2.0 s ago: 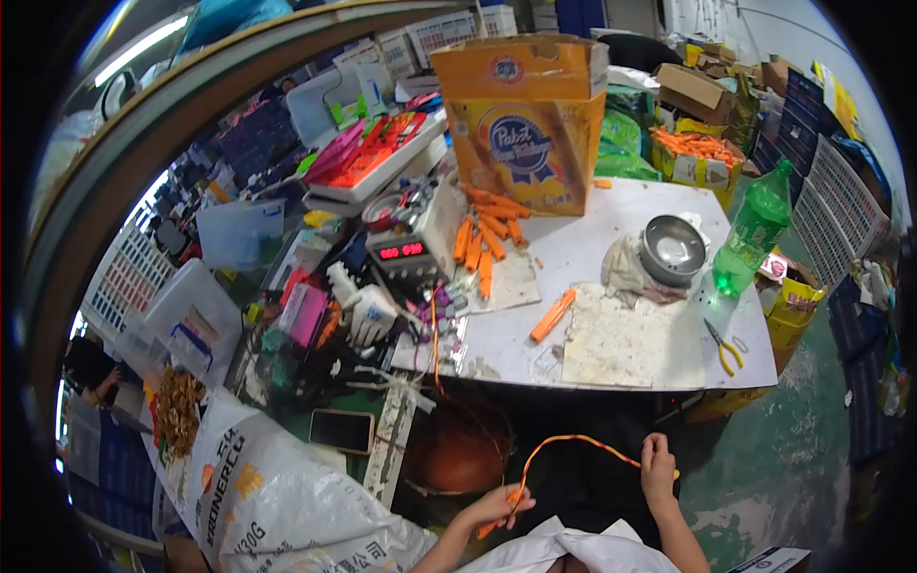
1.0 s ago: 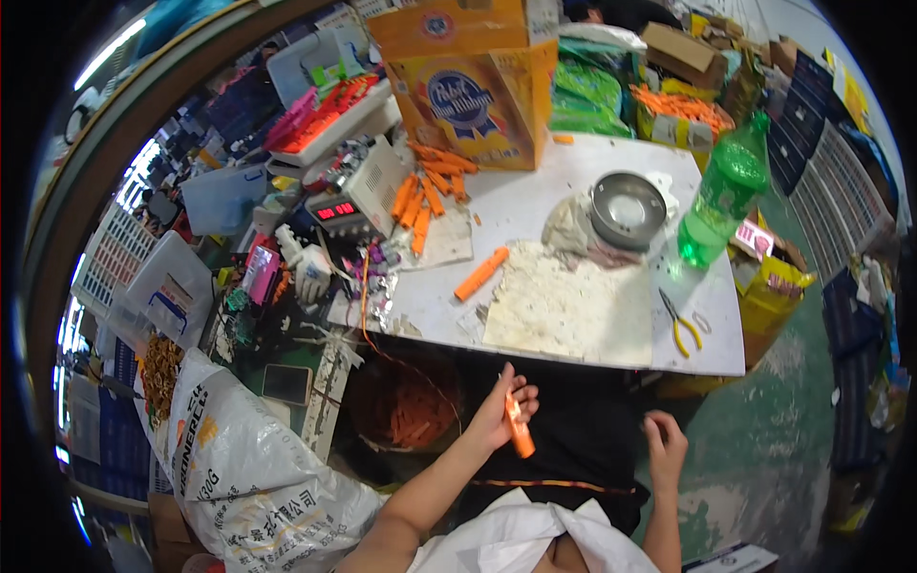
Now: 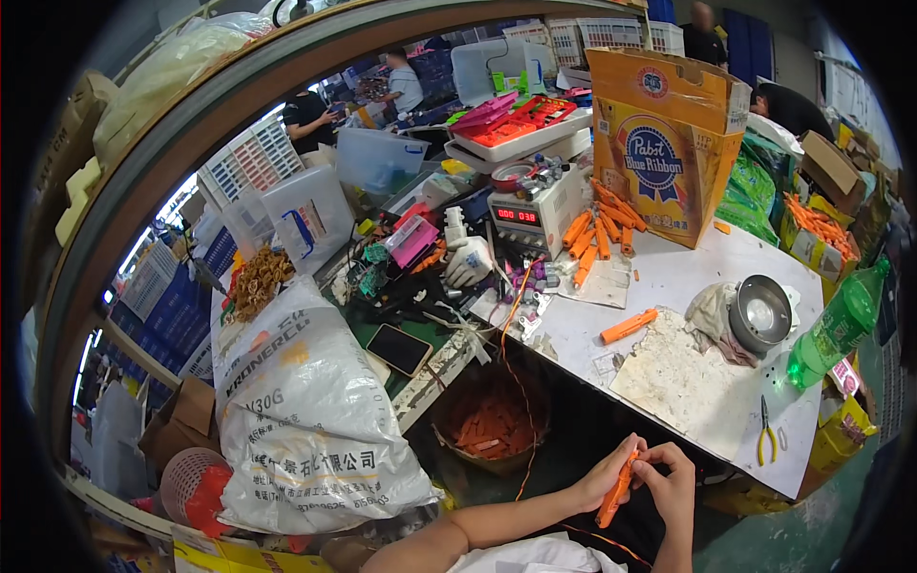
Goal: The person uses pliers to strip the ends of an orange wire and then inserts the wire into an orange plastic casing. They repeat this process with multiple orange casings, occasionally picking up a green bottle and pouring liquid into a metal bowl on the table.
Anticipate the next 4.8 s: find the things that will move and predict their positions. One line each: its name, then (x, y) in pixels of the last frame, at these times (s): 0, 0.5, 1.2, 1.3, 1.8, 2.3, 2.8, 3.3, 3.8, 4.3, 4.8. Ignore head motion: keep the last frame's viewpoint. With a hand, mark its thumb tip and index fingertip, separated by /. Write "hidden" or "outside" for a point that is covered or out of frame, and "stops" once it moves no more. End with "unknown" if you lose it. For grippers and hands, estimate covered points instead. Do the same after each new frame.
orange plastic casing: (618, 488) (620, 493) (617, 496) (617, 494) (625, 487) (615, 482) (611, 486) (625, 460) (632, 459) (633, 462) (627, 476)
left hand: (629, 434)/(646, 452) (635, 440)/(650, 454) (628, 444)/(644, 454) (630, 443)/(645, 453) (633, 458)/(648, 454) (620, 450)/(638, 459) (616, 454)/(633, 465) (628, 422)/(648, 430) (632, 420)/(651, 429) (633, 424)/(652, 431) (640, 436)/(655, 446)
right hand: (636, 464)/(642, 463) (639, 471)/(646, 465) (632, 469)/(635, 456) (632, 469)/(636, 450) (645, 465)/(654, 446) (699, 456)/(707, 448) (756, 416)/(756, 415) (691, 424)/(695, 418) (658, 427)/(660, 419) (657, 433)/(662, 425) (656, 445)/(655, 445)

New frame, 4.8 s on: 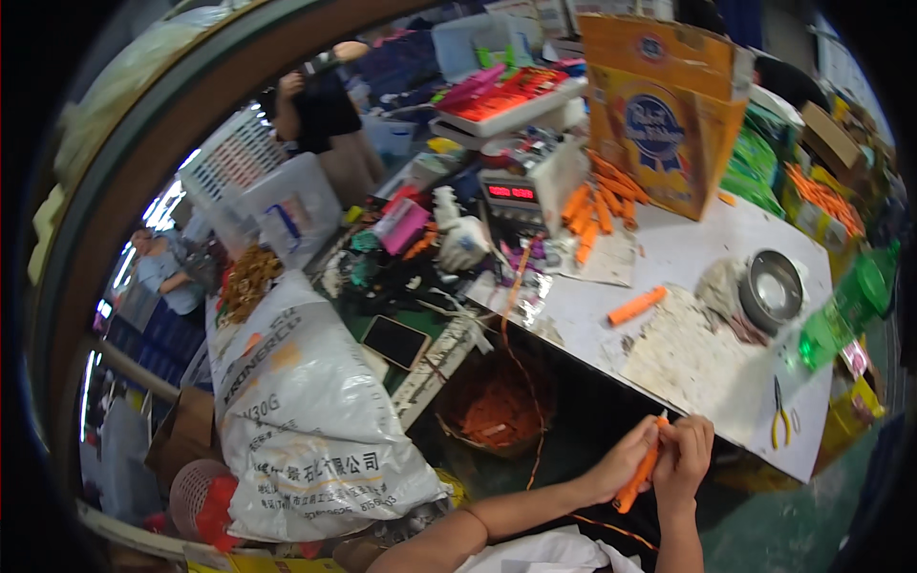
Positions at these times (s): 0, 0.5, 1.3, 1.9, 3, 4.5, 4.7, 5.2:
orange twisted wire with yellow plug: (585, 519) (585, 519) (585, 519) (585, 519) (579, 521) (605, 505) (623, 487) (616, 488)
orange plastic casing: (640, 467) (648, 431) (649, 449) (603, 447) (640, 442) (704, 368) (719, 367) (716, 376)
left hand: (653, 424)/(668, 433) (648, 433)/(649, 430) (650, 452)/(650, 449) (598, 421)/(613, 420) (641, 463)/(650, 433) (694, 384)/(699, 357) (715, 381)/(719, 374) (720, 394)/(717, 369)
right hand: (669, 434)/(669, 434) (653, 440)/(640, 454) (649, 461)/(647, 470) (714, 527)/(703, 539) (715, 527)/(704, 524) (691, 449)/(691, 451) (701, 435)/(720, 434) (700, 421)/(715, 420)

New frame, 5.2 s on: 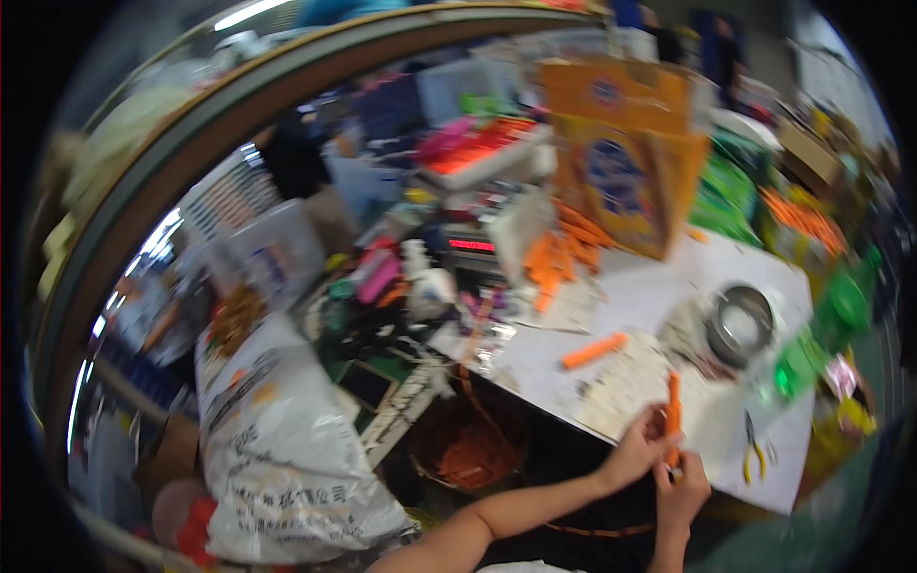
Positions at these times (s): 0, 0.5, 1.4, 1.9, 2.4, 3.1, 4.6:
orange twisted wire with yellow plug: (566, 529) (495, 447) (548, 533) (549, 516) (453, 366) (568, 524) (579, 512)
orange plastic casing: (673, 417) (644, 376) (649, 384) (649, 384) (628, 411) (645, 382) (652, 413)
left hand: (677, 436)/(674, 410) (647, 390)/(645, 367) (651, 398)/(651, 375) (653, 401)/(653, 378) (644, 434)/(638, 413) (651, 395)/(645, 376) (657, 421)/(659, 405)
right hand: (658, 462)/(674, 460) (628, 476)/(621, 489) (689, 506)/(675, 514) (702, 465)/(691, 476) (700, 414)/(694, 426) (713, 383)/(705, 390) (686, 514)/(697, 505)

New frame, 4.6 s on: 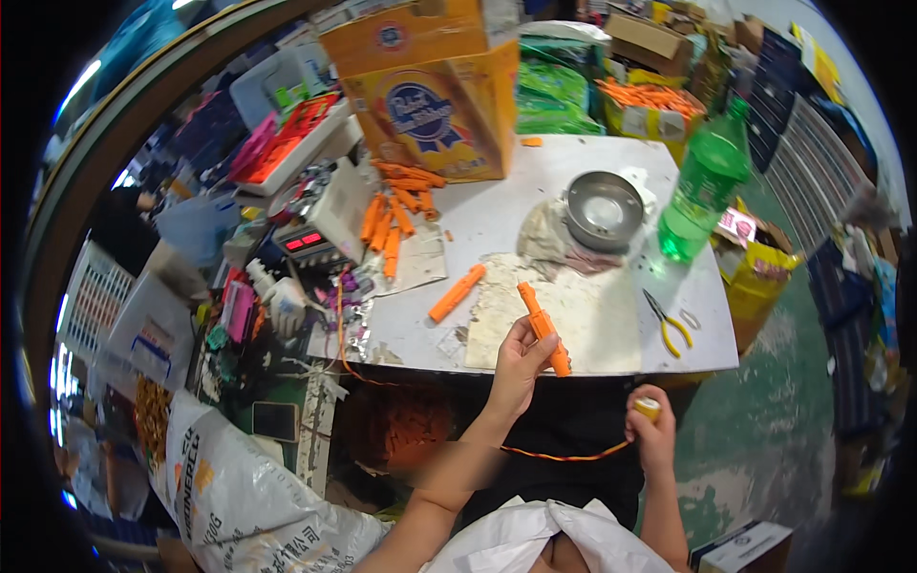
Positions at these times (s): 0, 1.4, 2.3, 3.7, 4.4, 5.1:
orange twisted wire with yellow plug: (519, 451) (525, 422) (539, 405) (359, 375) (346, 364) (536, 396)
orange plastic casing: (543, 329) (608, 291) (619, 264) (451, 368) hidden hidden
orange plastic casing: (457, 292) (457, 292) (457, 292) (508, 388) (501, 334) (604, 249)
left hand: (552, 336)/(548, 319) (510, 306)/(504, 295) (495, 306)/(484, 289) (505, 403)/(530, 371) (514, 348)/(515, 312) (533, 347)/(495, 297)
right hand: (630, 411)/(636, 397) (603, 333)/(617, 338) (616, 291)/(628, 301) (519, 395)/(511, 377) (519, 379)/(539, 373) (599, 289)/(614, 298)

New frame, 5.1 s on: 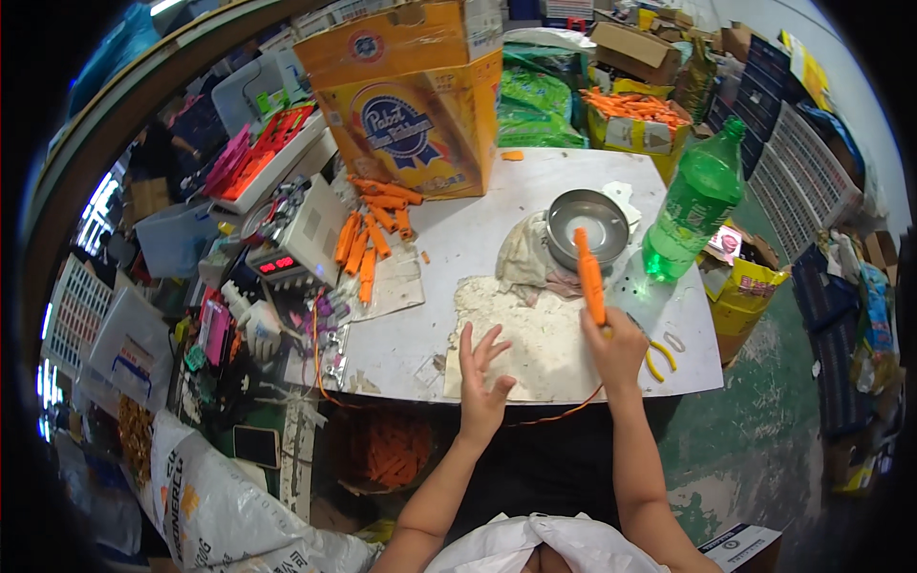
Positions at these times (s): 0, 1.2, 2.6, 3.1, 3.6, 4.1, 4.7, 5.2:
orange twisted wire with yellow plug: (519, 424) (526, 430) (504, 435) (512, 428) (515, 428) (514, 429) (328, 373) (512, 431)
orange plastic casing: hidden hidden (404, 190) (404, 190) (404, 190) (404, 190) (435, 196) (491, 207)
left hand: (515, 381)/(476, 325) (522, 362)/(520, 348) (394, 312)/(368, 285) (404, 223)/(361, 216) (412, 231)/(369, 216) (411, 247)/(380, 221) (445, 211)/(403, 186) (462, 236)/(449, 214)
right hand: (584, 315)/(599, 324) (596, 314)/(609, 326) (554, 356)/(555, 372) (559, 360)/(556, 379) (553, 365)/(551, 383) (552, 366)/(551, 384) (580, 362)/(578, 378) (583, 350)/(578, 366)

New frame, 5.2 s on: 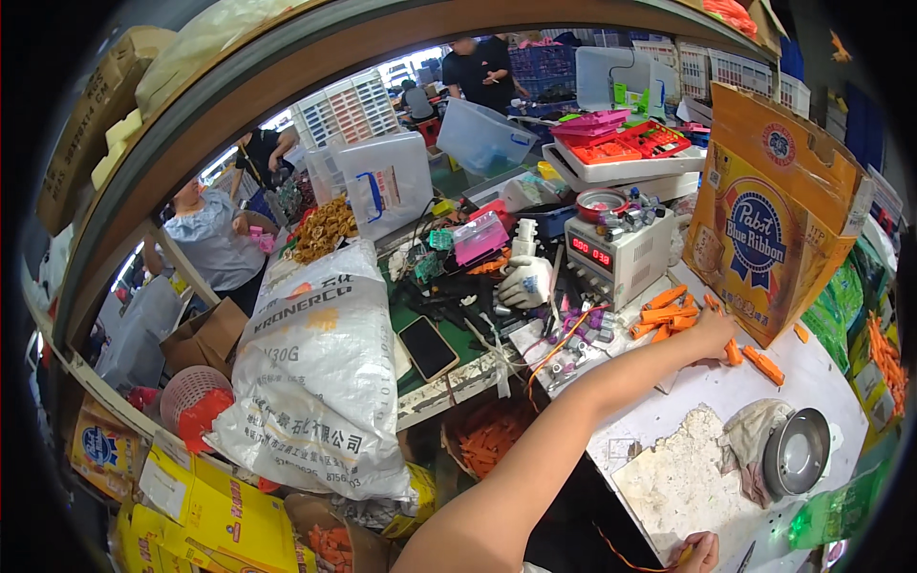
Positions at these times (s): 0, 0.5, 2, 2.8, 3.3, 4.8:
orange twisted wire with yellow plug: (602, 536) (619, 539) (561, 400) (617, 546) (615, 545) (546, 397)
orange plastic casing: (724, 332) (727, 420) (705, 495) (764, 502) (764, 503) (651, 494)
left hand: (722, 362)/(727, 335) (709, 440)/(739, 423) (708, 522)/(720, 496) (686, 503)/(698, 488) (687, 504)/(694, 500) (661, 506)/(676, 465)
right hand: (706, 535)/(689, 543) (709, 519)/(720, 524) (673, 532)/(686, 539) (738, 522)/(734, 535) (738, 522)/(734, 535) (623, 529)/(644, 539)

